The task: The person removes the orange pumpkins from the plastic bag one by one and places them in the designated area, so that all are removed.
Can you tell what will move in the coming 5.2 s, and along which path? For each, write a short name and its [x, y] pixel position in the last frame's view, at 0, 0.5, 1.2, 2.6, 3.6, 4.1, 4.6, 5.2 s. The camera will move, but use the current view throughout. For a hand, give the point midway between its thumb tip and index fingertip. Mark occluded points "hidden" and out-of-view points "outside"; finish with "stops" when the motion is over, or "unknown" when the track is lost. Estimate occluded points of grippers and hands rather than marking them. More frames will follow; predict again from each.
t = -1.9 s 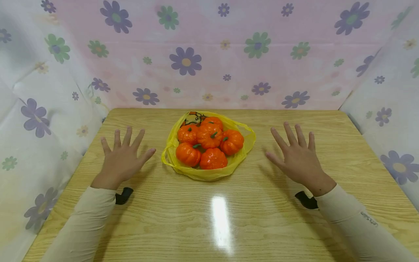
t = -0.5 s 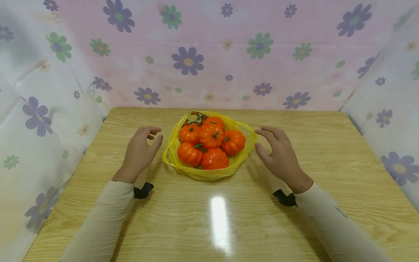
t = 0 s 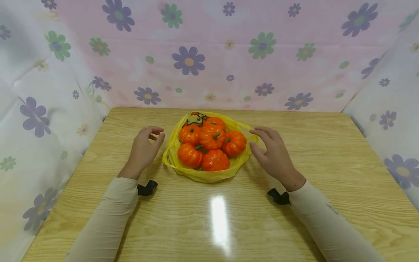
small orange pumpkin: [234, 143] [234, 143] [234, 143] [235, 145] [244, 138] [256, 131] [264, 128] [266, 134]
left hand: [167, 133] [169, 137] [172, 142] [172, 147] [167, 148] stops
right hand: [254, 138] [246, 138] [241, 142] [241, 146] [251, 141] [263, 133] [271, 129] [273, 133]

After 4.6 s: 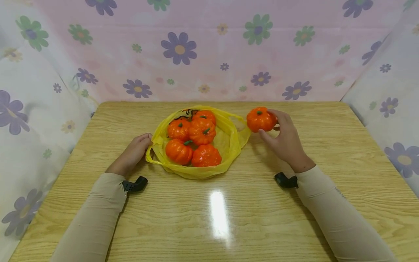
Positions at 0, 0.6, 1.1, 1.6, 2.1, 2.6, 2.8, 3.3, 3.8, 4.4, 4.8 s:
right hand: [268, 121] [271, 125] [273, 128] [272, 130] [271, 129] [266, 127] [261, 129] [248, 138] [238, 147] [228, 156] [220, 160]

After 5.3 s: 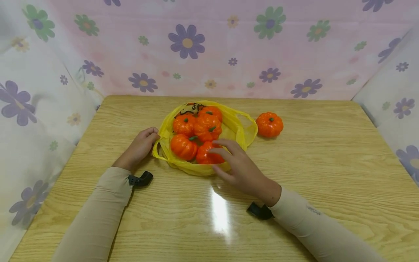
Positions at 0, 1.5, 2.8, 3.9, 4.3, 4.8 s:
small orange pumpkin: [210, 154] [209, 156] [212, 157] [218, 154] [223, 151] [232, 147]
right hand: [214, 161] [208, 161] [211, 160] [218, 155] [226, 153] [234, 148]

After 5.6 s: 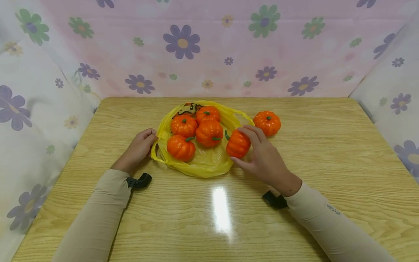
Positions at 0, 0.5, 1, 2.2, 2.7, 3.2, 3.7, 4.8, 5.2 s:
small orange pumpkin: [238, 144] [241, 142] [245, 139] [248, 138] [249, 137] [251, 135] [253, 135] stops
right hand: [240, 145] [244, 144] [248, 141] [250, 139] [251, 139] [254, 137] [256, 136] [259, 135] [259, 135]

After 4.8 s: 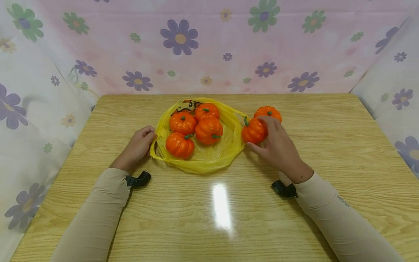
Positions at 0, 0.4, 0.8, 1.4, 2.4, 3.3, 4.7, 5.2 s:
small orange pumpkin: [255, 131] [255, 131] [258, 130] [262, 131] [268, 132] [269, 130] stops
right hand: [259, 133] [259, 133] [264, 132] [268, 132] [277, 132] [271, 125] [234, 130] [233, 130]

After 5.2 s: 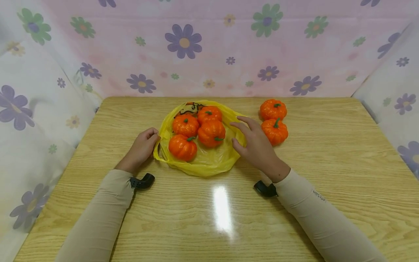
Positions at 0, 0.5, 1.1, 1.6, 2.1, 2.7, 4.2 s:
right hand: [235, 132] [235, 132] [232, 131] [231, 129] [223, 130] [214, 136] [217, 139]

